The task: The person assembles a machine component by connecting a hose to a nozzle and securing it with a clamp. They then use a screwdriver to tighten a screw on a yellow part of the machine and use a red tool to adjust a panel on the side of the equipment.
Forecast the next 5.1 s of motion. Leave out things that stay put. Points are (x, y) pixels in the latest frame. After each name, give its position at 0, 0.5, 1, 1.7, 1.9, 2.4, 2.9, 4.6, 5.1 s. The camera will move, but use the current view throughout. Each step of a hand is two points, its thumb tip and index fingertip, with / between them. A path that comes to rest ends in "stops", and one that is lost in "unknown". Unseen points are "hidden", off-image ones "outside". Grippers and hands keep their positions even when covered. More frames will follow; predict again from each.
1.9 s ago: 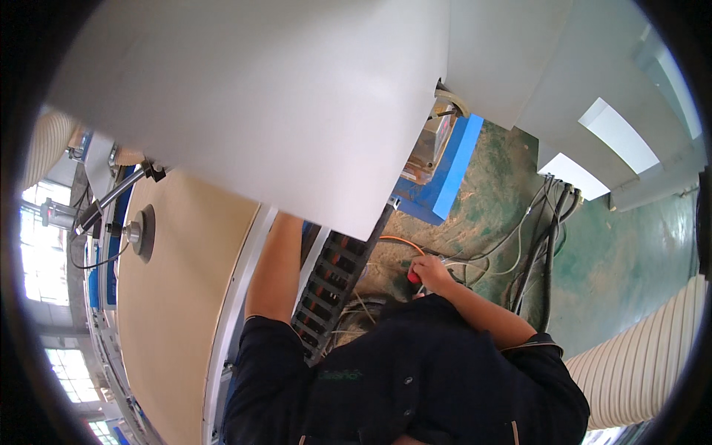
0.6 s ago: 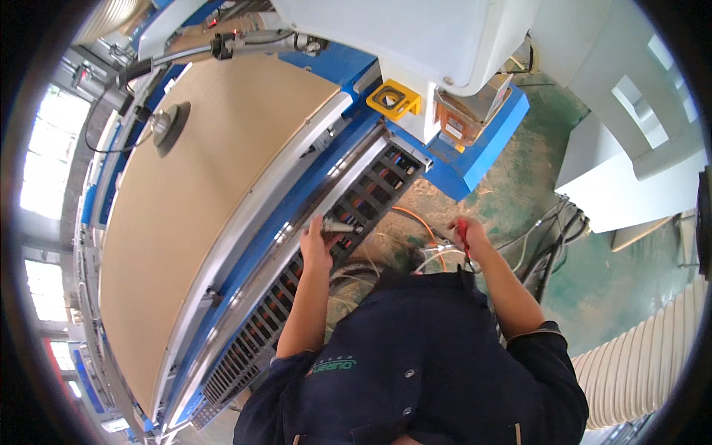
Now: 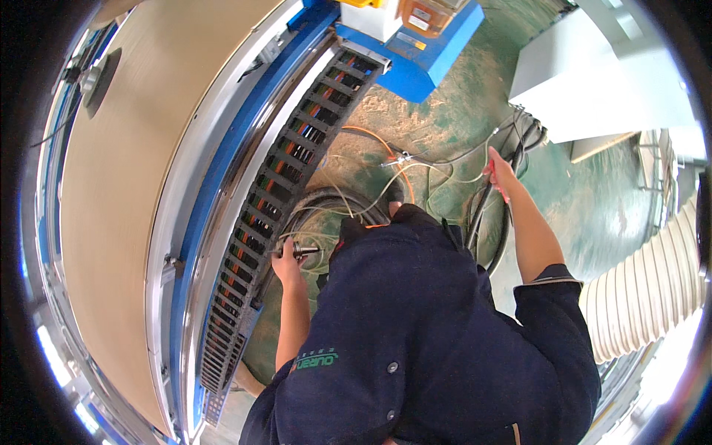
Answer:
metal tapered tool holder: (297, 251) (366, 191) (496, 177) (491, 105) (492, 81) (523, 47) (510, 55) outside outside
red-handled wrench: (493, 175) (546, 183) (590, 235) (588, 290) (559, 250) (568, 62) (525, 12) outside outside
left hand: (288, 238)/(279, 243) (365, 175)/(354, 173) (503, 167)/(491, 164) (497, 100)/(489, 97) (497, 81)/(487, 75) (528, 44)/(516, 45) (506, 46)/(502, 58) outside outside
right hand: (491, 148)/(487, 173) (551, 169)/(545, 190) (593, 223)/(588, 236) (598, 281)/(590, 280) (566, 239)/(560, 240) (560, 51)/(558, 55) (516, 3)/(518, 12) outside outside

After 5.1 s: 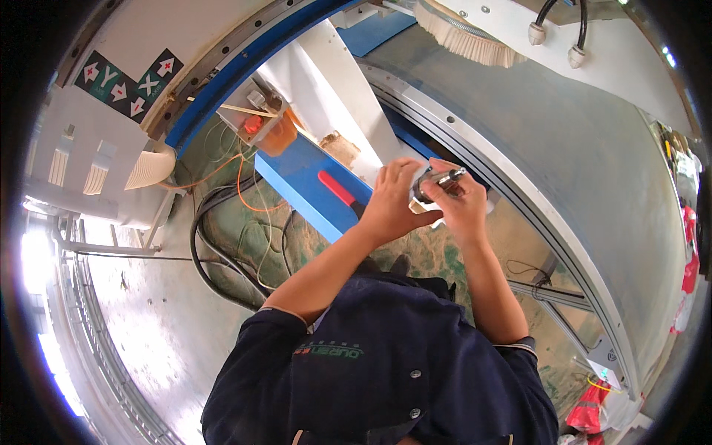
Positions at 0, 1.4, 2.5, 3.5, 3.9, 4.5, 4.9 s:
metal tapered tool holder: (435, 182) (446, 109) hidden hidden hidden hidden hidden
left hand: (432, 210)/(419, 169) (456, 135)/(452, 129) (476, 70)/(474, 47) (465, 57)/(463, 37) (464, 57)/(463, 38) (474, 54)/(474, 38) (469, 48)/(469, 33)
right hand: (425, 186)/(432, 169) (539, 200)/(546, 164) unknown

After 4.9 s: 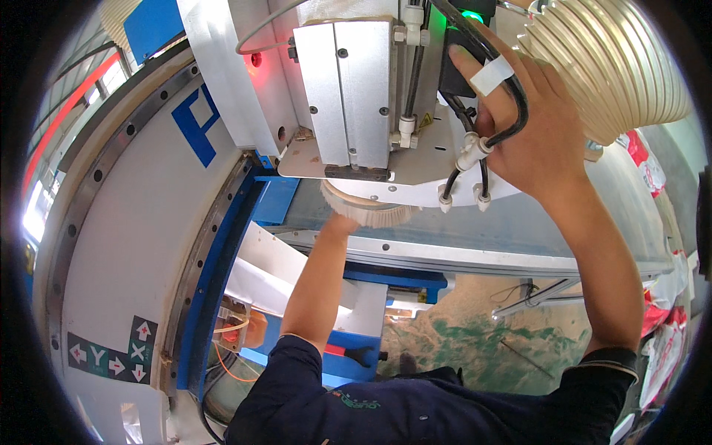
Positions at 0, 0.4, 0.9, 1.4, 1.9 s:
left hand: (374, 179)/(368, 162) (370, 175)/(365, 159) (373, 177)/(369, 162) (376, 180)/(374, 165) (370, 192)/(368, 178)
right hand: (499, 109)/(455, 53) (504, 108)/(453, 49) (504, 110)/(452, 49) (486, 143)/(462, 51) (486, 130)/(459, 51)

